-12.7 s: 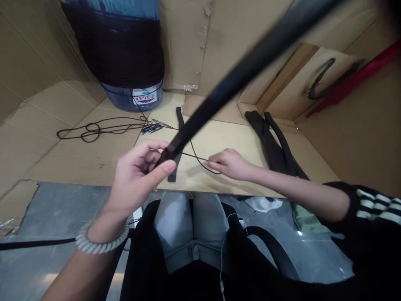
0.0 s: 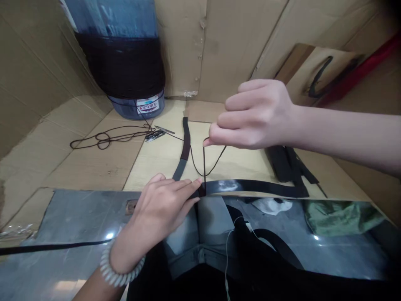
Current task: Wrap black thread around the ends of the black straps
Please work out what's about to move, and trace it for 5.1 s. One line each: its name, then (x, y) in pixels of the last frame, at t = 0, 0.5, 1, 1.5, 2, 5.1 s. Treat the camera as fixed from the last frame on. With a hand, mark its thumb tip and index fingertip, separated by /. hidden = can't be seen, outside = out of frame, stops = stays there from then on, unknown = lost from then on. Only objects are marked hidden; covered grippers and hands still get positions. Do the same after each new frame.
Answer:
black strap: (219, 186) (238, 168) (250, 144) (243, 145) (232, 87) hidden
black thread: (204, 155) (207, 131) (211, 115) (211, 122) (204, 132) (223, 93)
left hand: (197, 197)/(200, 183) (211, 175)/(213, 165) (214, 159)/(218, 145) (196, 154)/(203, 136) (195, 130)/(191, 111) unknown
right hand: (197, 142)/(228, 132) (200, 119)/(228, 114) (204, 103)/(229, 102) (214, 115)/(230, 116) (204, 134)/(220, 141) (232, 90)/(260, 97)

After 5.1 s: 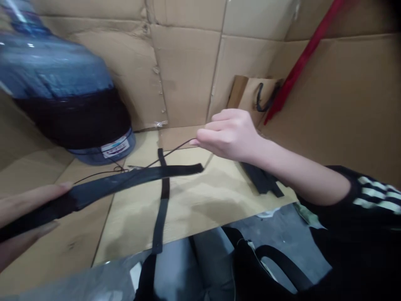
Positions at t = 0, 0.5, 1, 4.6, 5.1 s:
black strap: hidden hidden (159, 223) (209, 222) (203, 218)
black thread: (179, 147) (173, 156) (178, 159) hidden hidden
right hand: (185, 146)/(213, 142) (181, 154)/(210, 152) (183, 153)/(208, 151) unknown

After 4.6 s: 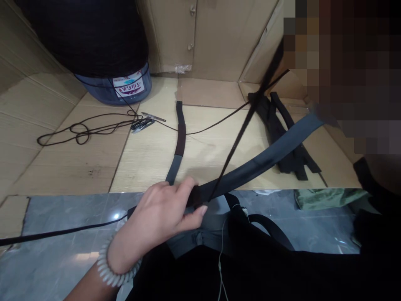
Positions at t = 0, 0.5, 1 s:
black strap: (229, 181) (220, 177) (228, 187)
left hand: (205, 207)/(191, 188) (203, 196)/(197, 185) (206, 200)/(202, 190)

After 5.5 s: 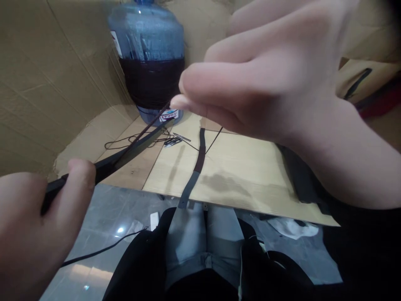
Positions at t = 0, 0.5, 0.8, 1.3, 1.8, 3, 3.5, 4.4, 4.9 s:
black strap: hidden hidden hidden (235, 226) (238, 223) (192, 131) (201, 137) (222, 165) (225, 179)
black thread: (160, 115) (178, 144) (180, 154) (208, 166) (212, 168) (217, 183) (216, 207) (214, 207) (223, 159)
right hand: (179, 92)/(249, 92) (179, 122)/(218, 125) (180, 140)/(210, 136) (211, 154)/(229, 153) (215, 157)/(231, 155) (232, 192)/(249, 204) (225, 229)/(232, 234) (229, 228)/(224, 228) (230, 171)/(221, 179)

